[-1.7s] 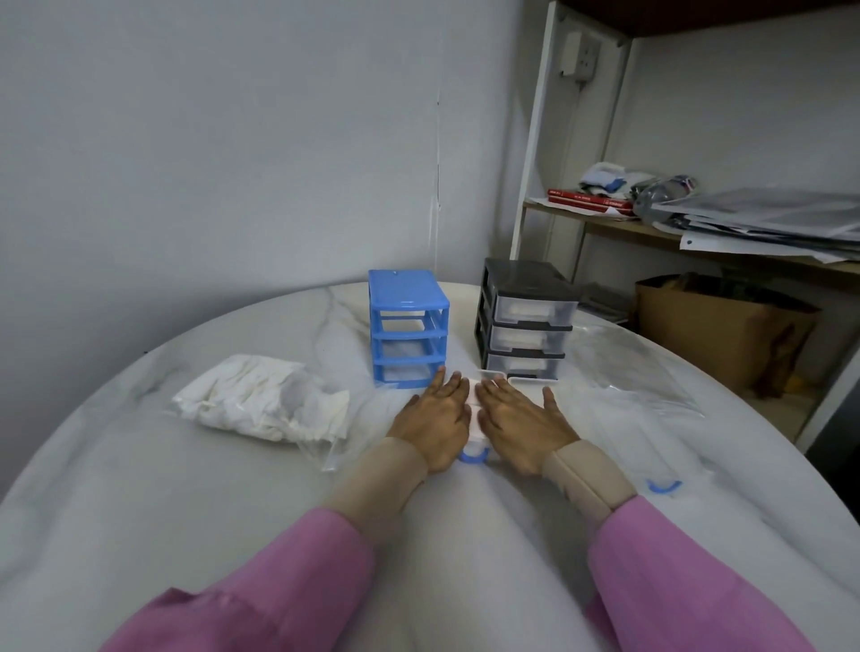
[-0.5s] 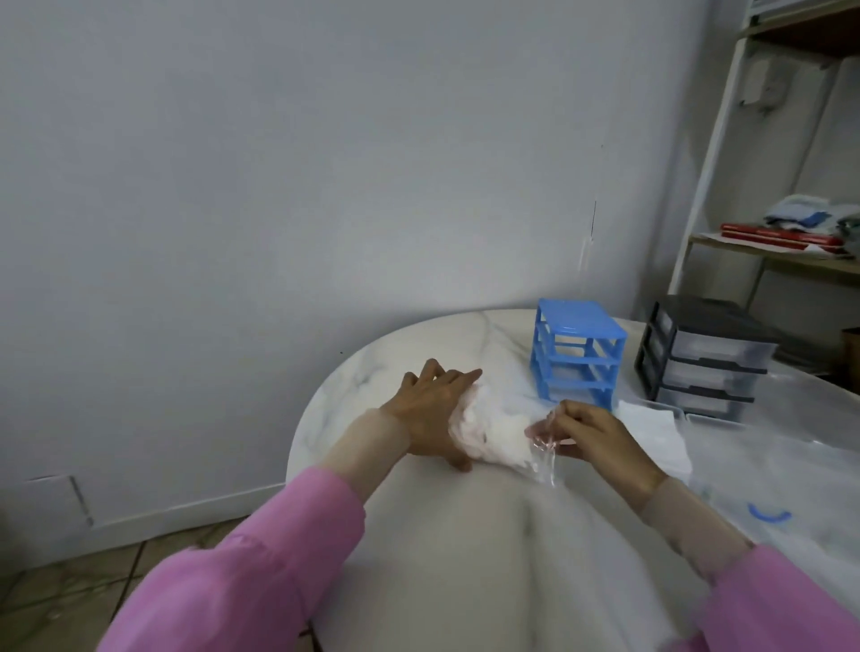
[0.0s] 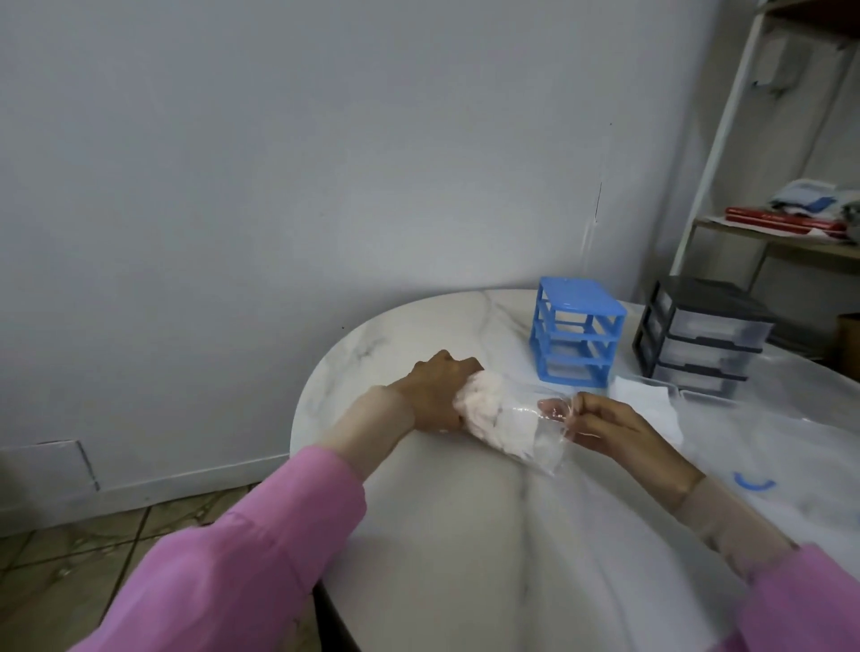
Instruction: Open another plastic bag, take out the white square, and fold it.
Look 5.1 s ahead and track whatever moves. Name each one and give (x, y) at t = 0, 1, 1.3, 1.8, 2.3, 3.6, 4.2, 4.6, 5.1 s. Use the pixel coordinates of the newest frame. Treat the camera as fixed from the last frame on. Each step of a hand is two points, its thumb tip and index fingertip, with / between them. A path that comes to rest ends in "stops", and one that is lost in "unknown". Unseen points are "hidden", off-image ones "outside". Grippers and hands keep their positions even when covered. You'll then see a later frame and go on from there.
clear plastic bag of cotton pads: (500, 414) (506, 424) (521, 429) (527, 417) (507, 409) stops
bunch of white cotton pads: hidden (534, 447) (543, 450) (631, 464) (675, 507) (632, 528) stops
small stack of white cotton squares: hidden hidden hidden hidden hidden (634, 420) (611, 425) (591, 414) (600, 415)
left hand: (454, 420)/(478, 377) (488, 443)/(502, 379) (503, 449)/(533, 373) (487, 402)/(545, 356) (588, 463)/(640, 409) (613, 407)/(618, 402) (585, 410)/(623, 420) (563, 401)/(597, 402) (592, 415)/(604, 389)
right hand: (560, 419)/(555, 425) (529, 450)/(527, 442) (533, 471)/(510, 426) (635, 486)/(608, 470) (697, 525)/(674, 484) (630, 410)/(652, 384) (621, 472)/(632, 456) (630, 471)/(636, 470) (657, 411)/(667, 404)

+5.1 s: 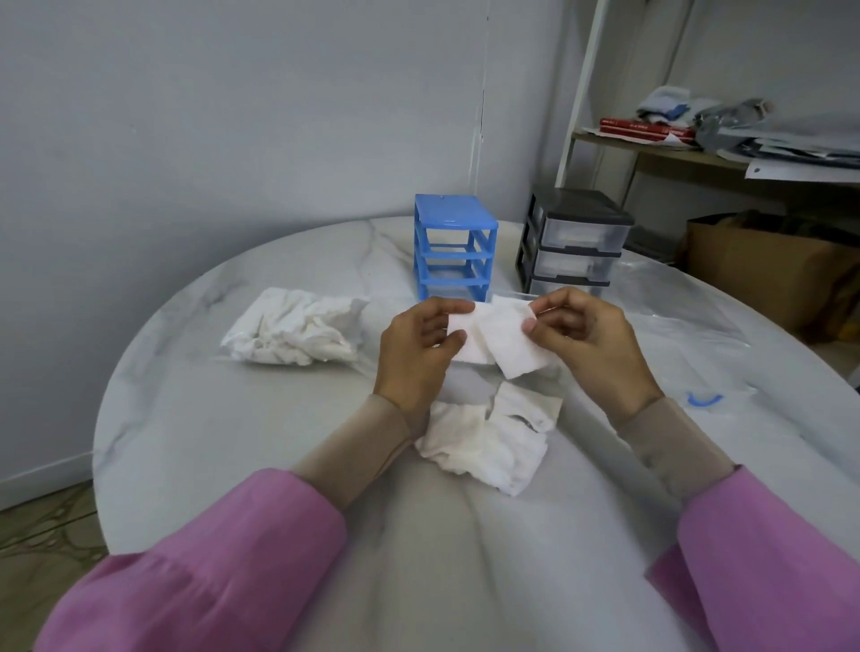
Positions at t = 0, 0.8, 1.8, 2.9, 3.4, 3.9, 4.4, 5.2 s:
bunch of white cotton pads: (486, 444) (486, 444) (486, 444) (486, 444) (469, 459) (481, 452) stops
small stack of white cotton squares: (469, 335) (500, 339) (473, 329) (500, 339) (464, 316) (442, 322) (459, 331) (535, 275)
white cotton square: hidden hidden hidden hidden hidden (458, 385) (540, 359) (585, 323)
left hand: (462, 336)/(471, 307) (486, 328)/(494, 319) (461, 329)/(474, 327) (488, 331)/(498, 318) (447, 312)/(450, 298) (424, 320)/(431, 290) (446, 331)/(454, 290) (487, 290)/(495, 271)
right hand: (520, 322)/(528, 314) (503, 336)/(525, 314) (507, 371)/(503, 364) (506, 333)/(538, 327) (482, 437)/(438, 429) (476, 379)/(473, 383) (545, 333)/(530, 347) (548, 280)/(547, 294)

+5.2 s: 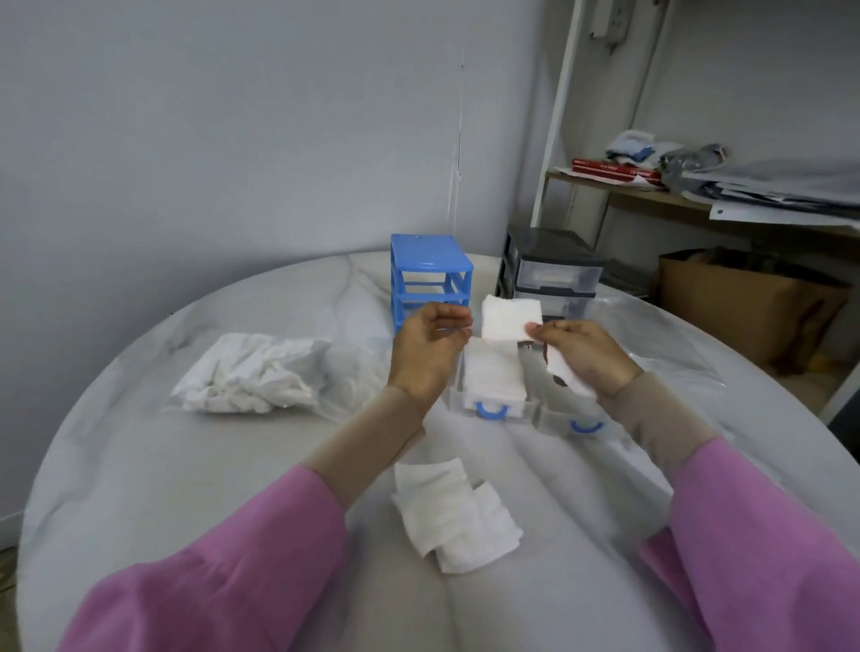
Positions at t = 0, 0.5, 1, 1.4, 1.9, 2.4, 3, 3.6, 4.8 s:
bunch of white cotton pads: (456, 515) (456, 515) (456, 515) (456, 515) (456, 515) (456, 515) (456, 515) (456, 513) (499, 359)
small stack of white cotton squares: (511, 320) (494, 340) (492, 346) (492, 344) (492, 344) (492, 344) (492, 344) (492, 344) hidden
white cotton square: (562, 368) (542, 367) (533, 379) (516, 355) (494, 360) (497, 382) (493, 377) (493, 377) hidden
left hand: (463, 335)/(469, 316) (458, 354)/(482, 333) (470, 355)/(482, 339) (455, 339)/(483, 324) (458, 352)/(477, 340) (467, 366)/(484, 363) (456, 375)/(482, 374) (446, 501)/(452, 440) (472, 339)/(480, 330)
right hand: (523, 324)/(523, 339) (507, 340)/(511, 348) (501, 344)/(494, 344) (517, 332)/(512, 334) (501, 356)/(507, 345) (513, 368)/(502, 367) (493, 422)/(478, 426) (462, 530)/(450, 474) (514, 345)/(526, 354)

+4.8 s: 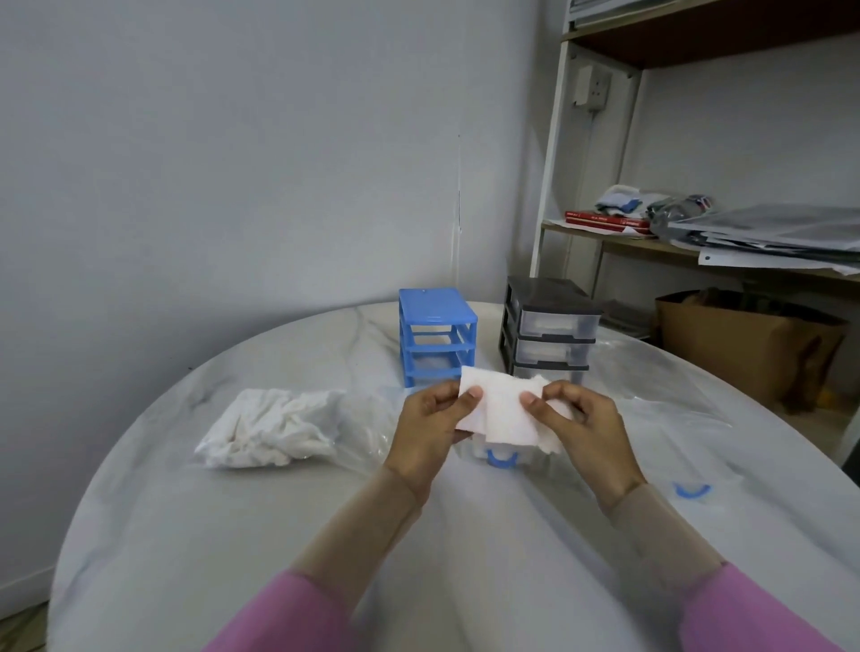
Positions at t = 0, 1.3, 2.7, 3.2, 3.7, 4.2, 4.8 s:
left hand: (480, 388)/(487, 380) (492, 386)/(505, 386) (492, 403)/(512, 398) (498, 408)/(505, 396) (483, 410)/(485, 392) (477, 410)/(476, 391) (485, 414)/(485, 398)
right hand: (520, 393)/(532, 401) (516, 396)/(535, 405) (526, 394)/(537, 404) (540, 386)/(540, 402) (546, 388)/(549, 389) (525, 400)/(542, 386) (523, 409)/(528, 403)

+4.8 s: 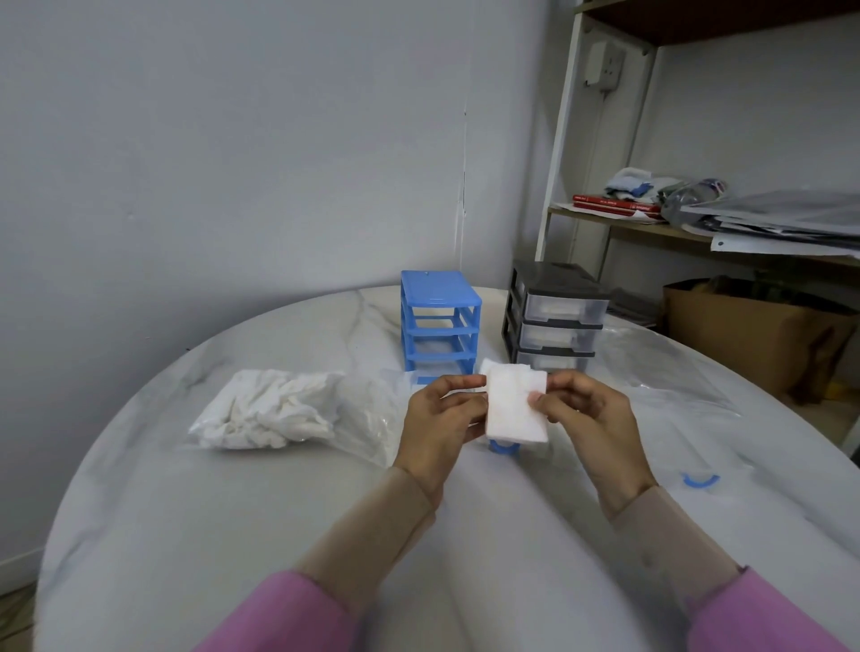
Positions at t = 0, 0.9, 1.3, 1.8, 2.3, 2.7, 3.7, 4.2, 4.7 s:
clear plastic bag of cotton pads: (282, 411) (282, 411) (282, 411) (282, 411) (282, 411) (282, 411) (324, 415) (349, 423) (376, 435)
bunch of white cotton pads: (516, 405) (513, 408) (519, 400) (607, 412) (601, 441) (589, 436) stops
left hand: (488, 398)/(488, 382) (504, 395)/(498, 376) (506, 392)/(496, 372) (553, 396)/(572, 385) (583, 425)/(585, 430) (551, 409)/(568, 412) (277, 430)/(306, 356) (305, 414)/(316, 404) (345, 432)/(368, 378)
right hand: (527, 394)/(533, 388) (520, 399)/(528, 397) (521, 403)/(550, 383) (614, 400)/(609, 386) (607, 417)/(582, 419) (598, 407)/(570, 412) (389, 400)/(383, 399) (397, 434)/(386, 402) (394, 452)/(399, 417)

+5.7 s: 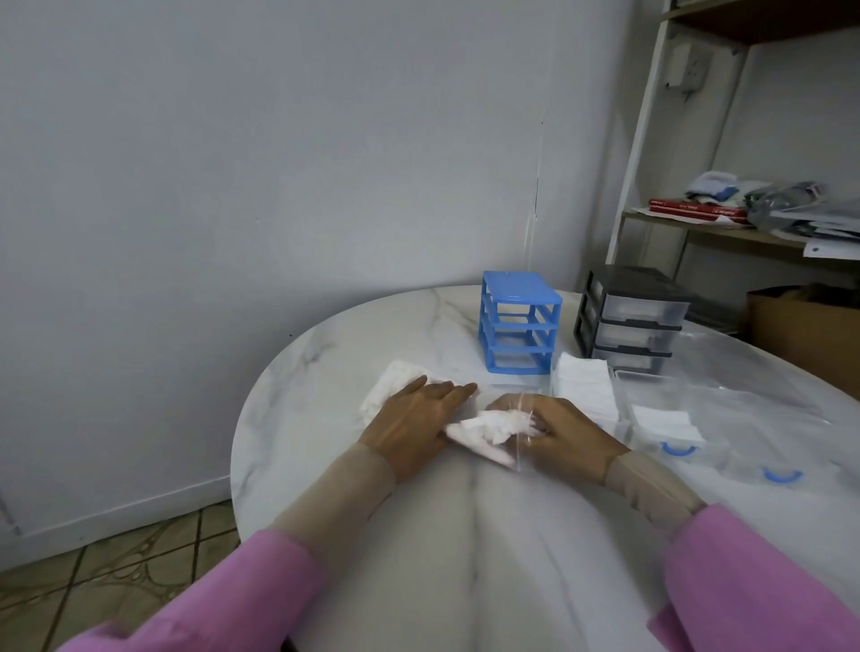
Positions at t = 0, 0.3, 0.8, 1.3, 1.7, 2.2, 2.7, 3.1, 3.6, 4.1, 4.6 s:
clear plastic bag of cotton pads: (423, 397) (414, 388) (418, 391) (407, 388) stops
crumpled bunch of white cotton pads: (492, 433) (500, 435) (515, 449) (586, 455) (624, 493) (636, 470) (623, 421) (610, 413) (605, 408) (612, 392) (601, 397)
left hand: (455, 411)/(477, 367) (454, 402)/(476, 367) (448, 408)/(475, 377) (468, 438)/(521, 369) (562, 459)/(599, 442) (576, 413)/(611, 417) (590, 404)/(607, 395) (565, 394)/(580, 382) (562, 386)/(577, 376) (558, 383)/(563, 363) (554, 373)/(552, 354)
right hand: (506, 437)/(482, 423) (513, 444)/(480, 414) (513, 452)/(493, 441) (587, 477)/(575, 439) (637, 518)/(609, 463) (648, 442)/(647, 439) (623, 394)/(626, 377) (624, 378)/(618, 372) (614, 407)/(616, 398) (639, 386)/(635, 376) (620, 404)/(643, 395)

